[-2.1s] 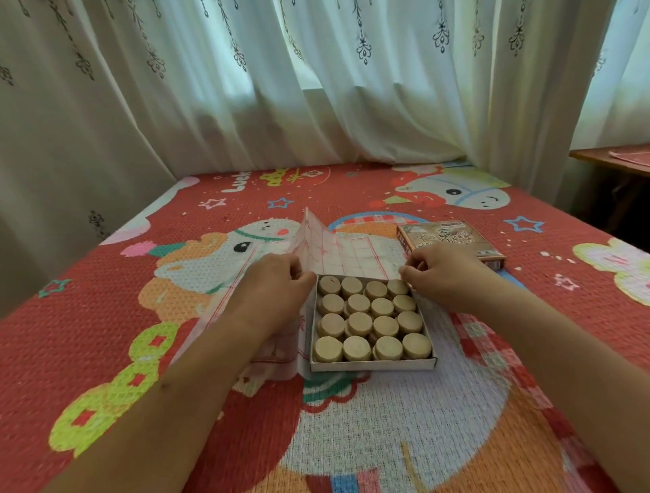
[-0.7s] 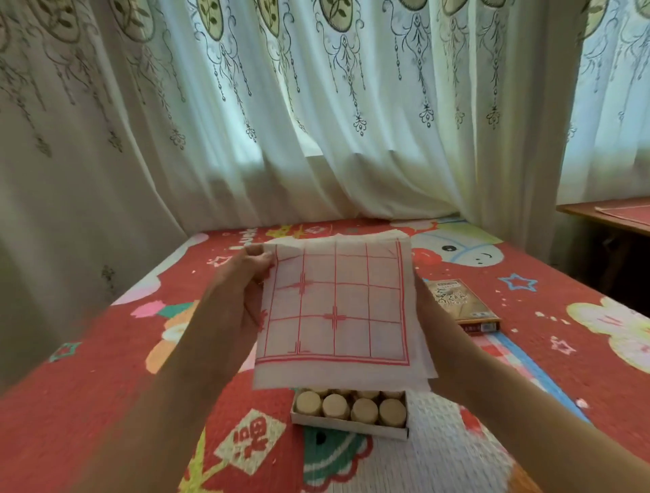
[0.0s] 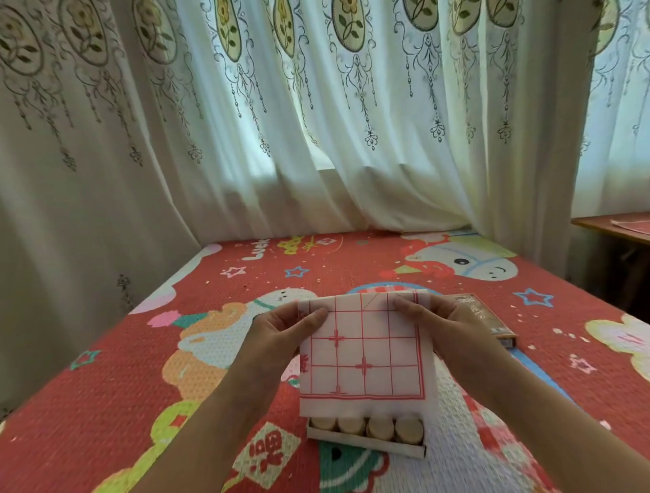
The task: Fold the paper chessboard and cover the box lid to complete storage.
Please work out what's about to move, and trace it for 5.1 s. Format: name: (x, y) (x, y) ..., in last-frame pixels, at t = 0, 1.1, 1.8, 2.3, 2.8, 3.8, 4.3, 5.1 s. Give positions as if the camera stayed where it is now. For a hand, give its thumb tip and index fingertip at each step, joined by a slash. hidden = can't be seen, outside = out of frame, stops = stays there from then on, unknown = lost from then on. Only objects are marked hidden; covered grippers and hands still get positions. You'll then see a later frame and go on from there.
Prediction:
paper chessboard with red grid: (366, 354) (360, 334) (362, 393) (361, 337) (367, 326) (377, 377) (361, 309) (366, 381)
left hand: (324, 311)/(333, 310) (314, 306)/(319, 301) (320, 338)/(335, 354) (324, 329)/(332, 320) (318, 338)/(337, 335) (361, 369)/(370, 360) (345, 330)/(348, 324) (339, 406)/(358, 389)
right hand: (396, 304)/(383, 307) (391, 305)/(393, 304) (389, 339)/(384, 337) (381, 337)/(375, 329) (396, 324)/(385, 312) (391, 320)/(379, 304) (382, 318)/(380, 320) (389, 403)/(371, 391)

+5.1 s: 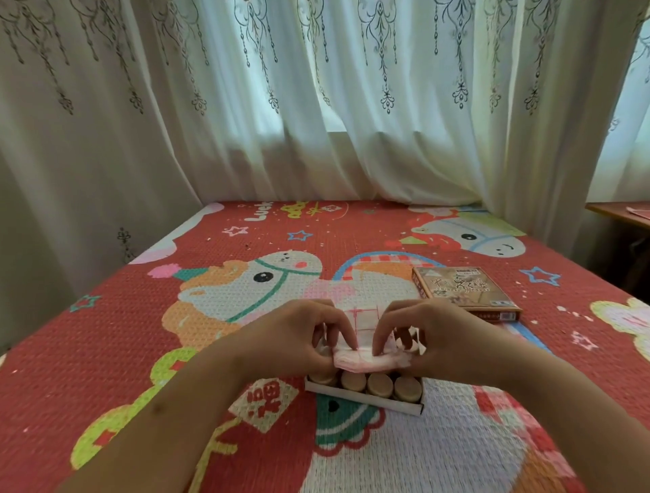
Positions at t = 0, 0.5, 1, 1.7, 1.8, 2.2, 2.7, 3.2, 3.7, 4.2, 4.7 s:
paper chessboard with red grid: (368, 341) (364, 327) (357, 335) (353, 337) (352, 337) (358, 327) (365, 318) (378, 351) (377, 352) (381, 346) (368, 345)
brown Chinese chess box lid: (465, 291) (465, 291) (465, 291) (465, 291) (465, 291) (465, 291) (465, 291) (465, 291) (465, 291) (462, 289) (403, 265)
left hand: (339, 362)/(359, 347) (347, 325)/(333, 355) (341, 306)/(328, 349) (347, 325)/(330, 313) (342, 322)/(326, 316) (332, 308)/(338, 307) (349, 306)/(349, 311) (384, 338)/(383, 293) (374, 339)/(374, 302) (376, 339)/(377, 301) (339, 264)/(352, 271)
right hand: (389, 363)/(373, 350) (374, 310)/(377, 315) (368, 306)/(367, 314) (357, 311)/(367, 304) (357, 310)/(368, 307) (361, 307)/(360, 283) (374, 290)/(368, 289) (376, 321)/(376, 321) (372, 320)/(372, 292) (423, 299)/(477, 272) (386, 290)/(430, 240)

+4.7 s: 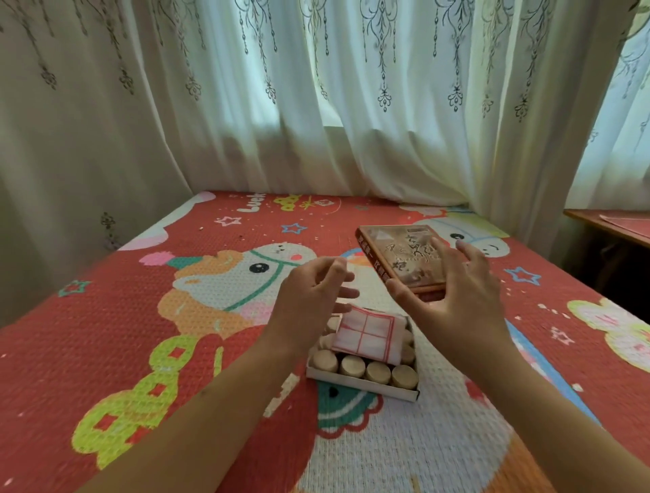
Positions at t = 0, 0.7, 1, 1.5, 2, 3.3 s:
brown Chinese chess box lid: (408, 258) (384, 327) (368, 335) (364, 344) (364, 345) (340, 289)
left hand: (342, 256)/(353, 263) (352, 270)/(357, 277) (343, 278)/(335, 274) (340, 295)/(338, 293) (338, 300)/(338, 300) (321, 314)/(314, 271)
right hand: (388, 282)/(429, 236) (397, 290)/(409, 276) (389, 303)/(407, 299) (391, 303)/(389, 308) (372, 338)/(374, 295) (360, 310)/(364, 272)

